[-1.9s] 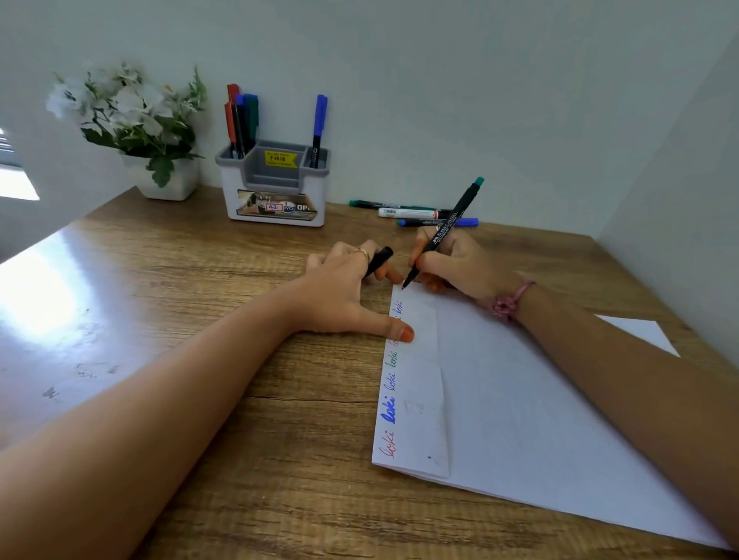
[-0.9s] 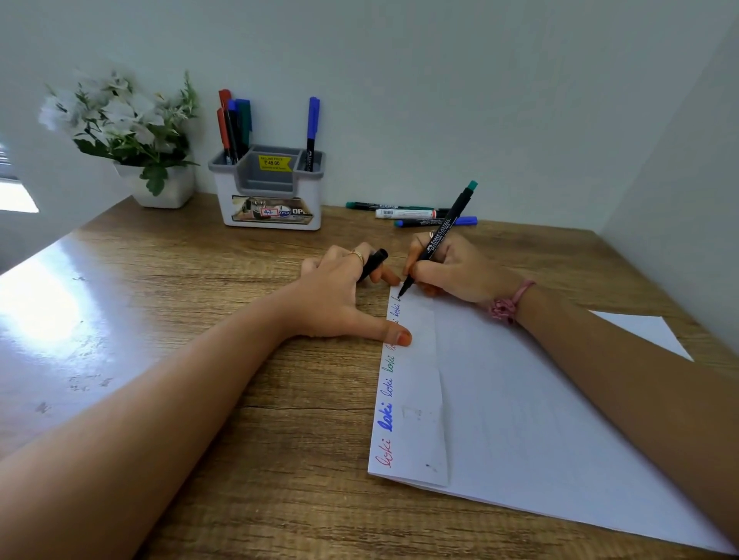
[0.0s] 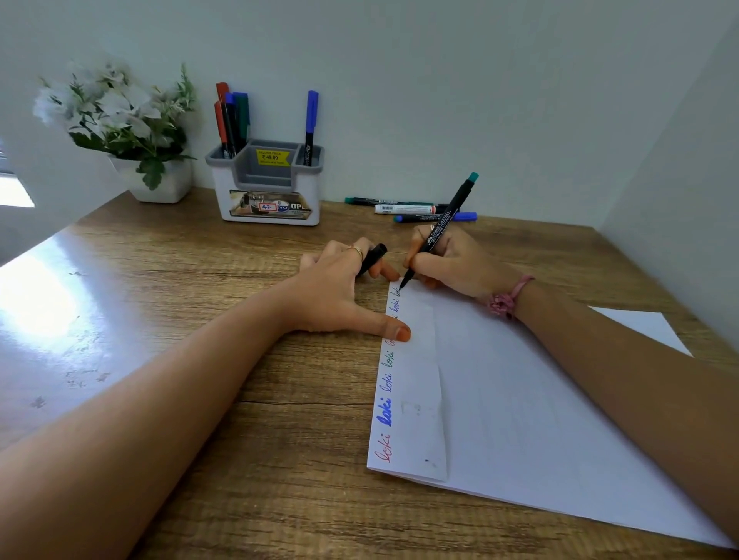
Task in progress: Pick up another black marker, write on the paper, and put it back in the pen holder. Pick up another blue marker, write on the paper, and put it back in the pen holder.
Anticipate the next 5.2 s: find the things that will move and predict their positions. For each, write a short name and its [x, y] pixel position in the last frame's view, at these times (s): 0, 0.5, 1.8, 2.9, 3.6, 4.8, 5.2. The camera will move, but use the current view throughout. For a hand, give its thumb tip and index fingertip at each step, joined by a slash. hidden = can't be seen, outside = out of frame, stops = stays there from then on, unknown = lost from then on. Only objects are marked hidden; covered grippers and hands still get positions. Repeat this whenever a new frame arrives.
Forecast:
black marker: [439, 229] [439, 228] [438, 221] [391, 215] [302, 104] [302, 136] [302, 136]
slim black marker cap: [373, 257] [373, 258] [369, 249] [329, 209] [286, 54] [299, 116] [299, 116]
left hand: [412, 329]/[401, 270] [411, 328]/[398, 269] [383, 247]/[383, 257] [353, 210]/[353, 205] [306, 64]/[282, 62] [412, 214]/[403, 200] [405, 211]/[398, 207]
right hand: [408, 259]/[412, 256] [407, 257]/[410, 256] [403, 228]/[412, 231] [394, 237]/[391, 221] [421, 254]/[419, 245] [426, 252]/[420, 246] [431, 240]/[442, 232]

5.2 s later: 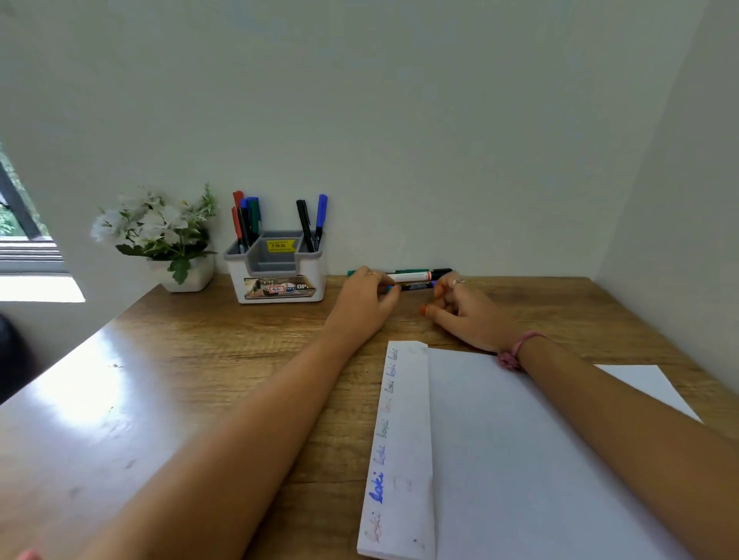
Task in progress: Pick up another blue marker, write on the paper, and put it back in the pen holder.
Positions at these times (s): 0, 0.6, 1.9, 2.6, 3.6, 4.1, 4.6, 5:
blue marker: [416, 286] [418, 297] [456, 398] [448, 406] [421, 441] [420, 453] [417, 465] [417, 462]
blue marker cap: hidden hidden [395, 377] [374, 390] [347, 419] stops
left hand: [397, 283]/[392, 279] [414, 360]/[380, 280] [415, 374]/[405, 381] [434, 406]/[391, 383] [387, 473]/[403, 387] stops
right hand: [423, 308]/[433, 299] [403, 300]/[396, 307] [408, 368]/[402, 353] [427, 373]/[401, 357] [423, 436]/[401, 437] [415, 458]/[401, 470] [410, 475]/[396, 487] [406, 473]/[391, 482]

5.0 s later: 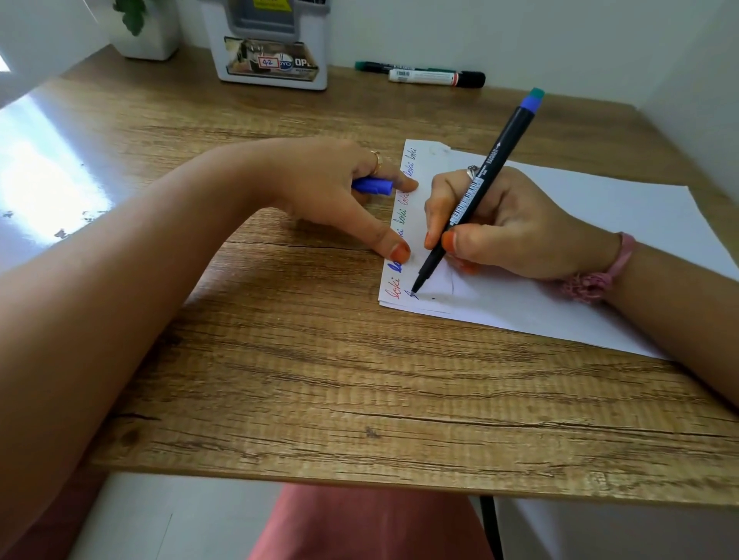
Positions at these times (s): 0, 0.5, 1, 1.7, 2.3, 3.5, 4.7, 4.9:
blue marker: [478, 189] [481, 183] [483, 181] [488, 172] [516, 133] [487, 119] outside outside
blue marker cap: [372, 186] [372, 186] [371, 187] [372, 186] [372, 186] [397, 120] outside outside
left hand: [416, 241]/[427, 177] [416, 244]/[423, 183] [415, 241]/[425, 178] [415, 244]/[419, 187] [412, 240]/[426, 176] [410, 127]/[419, 128] outside outside
right hand: [437, 236]/[424, 238] [445, 230]/[431, 233] [444, 229]/[433, 232] [444, 221]/[433, 224] [463, 178]/[456, 172] [477, 147]/[467, 111] [458, 197]/[437, 160] [460, 194]/[432, 166]

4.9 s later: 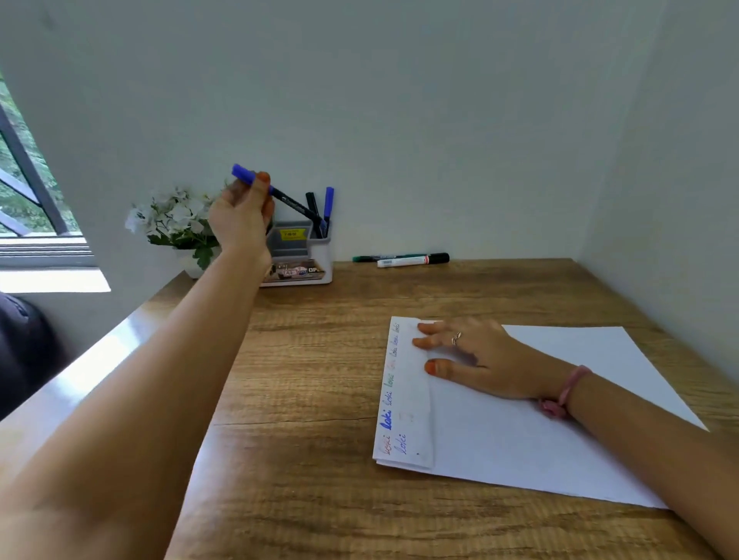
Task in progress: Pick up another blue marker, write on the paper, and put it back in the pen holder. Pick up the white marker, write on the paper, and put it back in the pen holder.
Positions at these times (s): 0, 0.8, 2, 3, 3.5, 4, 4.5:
blue marker: [281, 196] [317, 216] stops
white whiteboard marker: [413, 260] [413, 260] [402, 243] [462, 294] [469, 307] [455, 316] [461, 317]
blue marker cap: [247, 176] [313, 201] stops
wide black marker cap: [439, 257] [439, 257] [426, 243] [415, 287] [408, 317] [394, 320] [382, 324]
left hand: [265, 173]/[259, 176] [322, 210]/[301, 203] [391, 238]/[386, 229] [447, 340]/[427, 268] [428, 328]/[426, 323] [421, 327]/[390, 334] [424, 331]/[381, 340]
right hand: [429, 364]/[410, 339] [433, 361]/[410, 340] [432, 363]/[410, 339] [420, 315]/[425, 329] [443, 307]/[421, 299] [433, 322]/[405, 313] [440, 325]/[408, 313]

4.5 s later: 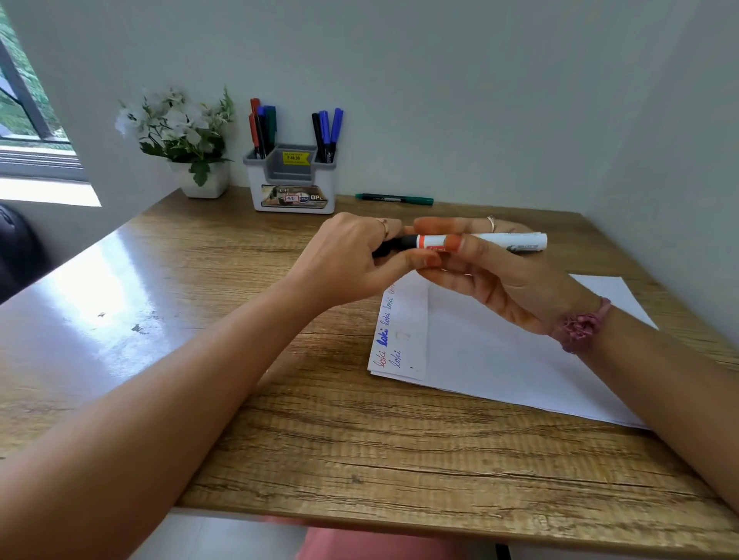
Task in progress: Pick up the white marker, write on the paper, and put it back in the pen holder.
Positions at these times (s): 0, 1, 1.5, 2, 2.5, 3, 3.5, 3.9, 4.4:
white whiteboard marker: [468, 242] [452, 265] [425, 272] [434, 279] [428, 280] [427, 280] [430, 275] stops
wide black marker cap: [386, 247] [356, 282] stops
left hand: [430, 250]/[384, 260] [393, 320]/[406, 278] [392, 318]/[406, 280] [391, 319]/[405, 279] [393, 321]/[403, 274] [392, 319]/[402, 275] [393, 317]/[403, 273] [392, 319]/[403, 274] [391, 298]/[403, 272]
right hand: [448, 242]/[416, 230] [438, 286]/[418, 275] [409, 297]/[399, 292] [407, 318]/[410, 314] [402, 317]/[400, 312] [404, 312]/[408, 311] [403, 306]/[408, 305] [410, 307]/[409, 308] [406, 304]/[410, 300]

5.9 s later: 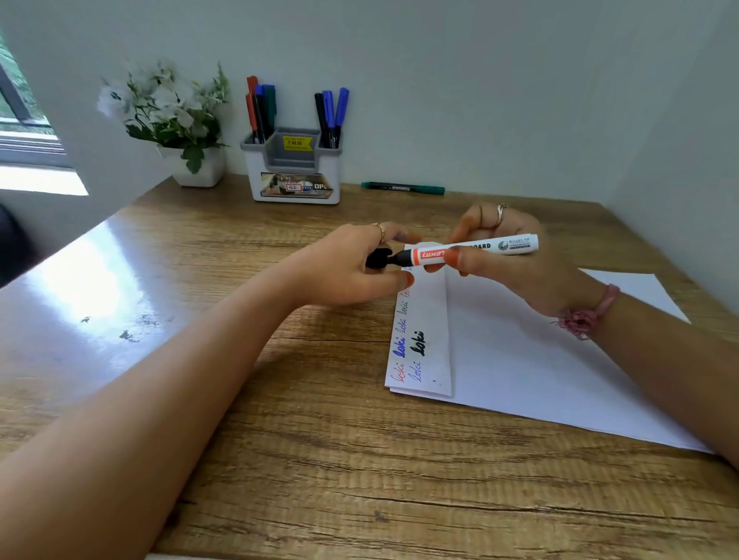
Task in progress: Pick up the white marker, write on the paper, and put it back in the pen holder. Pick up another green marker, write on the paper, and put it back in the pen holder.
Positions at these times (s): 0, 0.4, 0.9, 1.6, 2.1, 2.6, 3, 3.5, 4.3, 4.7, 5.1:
white whiteboard marker: [462, 251] [444, 251] [437, 253] [423, 224] [347, 145] [307, 89] [330, 131] [342, 126] stops
green marker: [403, 187] [403, 187] [403, 187] [403, 187] [403, 187] [403, 187] [403, 187] [405, 187] [413, 184] [429, 227] [498, 227]
wide black marker cap: [378, 259] [381, 254] [379, 252] [374, 206] [302, 110] [285, 39] [331, 103] [346, 116] stops
left hand: [414, 276]/[423, 240] [412, 265]/[421, 232] [382, 251]/[397, 239] [396, 229]/[389, 172] [315, 122]/[308, 117] [297, 48]/[278, 43] [338, 116]/[312, 100] [392, 186]/[394, 169] [412, 164]/[411, 133] [441, 210]/[439, 176] [440, 243]/[437, 222]
right hand: [445, 262]/[454, 244] [442, 260]/[430, 235] [438, 255]/[432, 243] [432, 240]/[433, 220] [427, 281]/[418, 256] [429, 277]/[412, 257] [432, 276]/[411, 258] [433, 276]/[412, 260] [427, 281]/[431, 237] [437, 242]/[437, 219] [475, 207]/[479, 218]

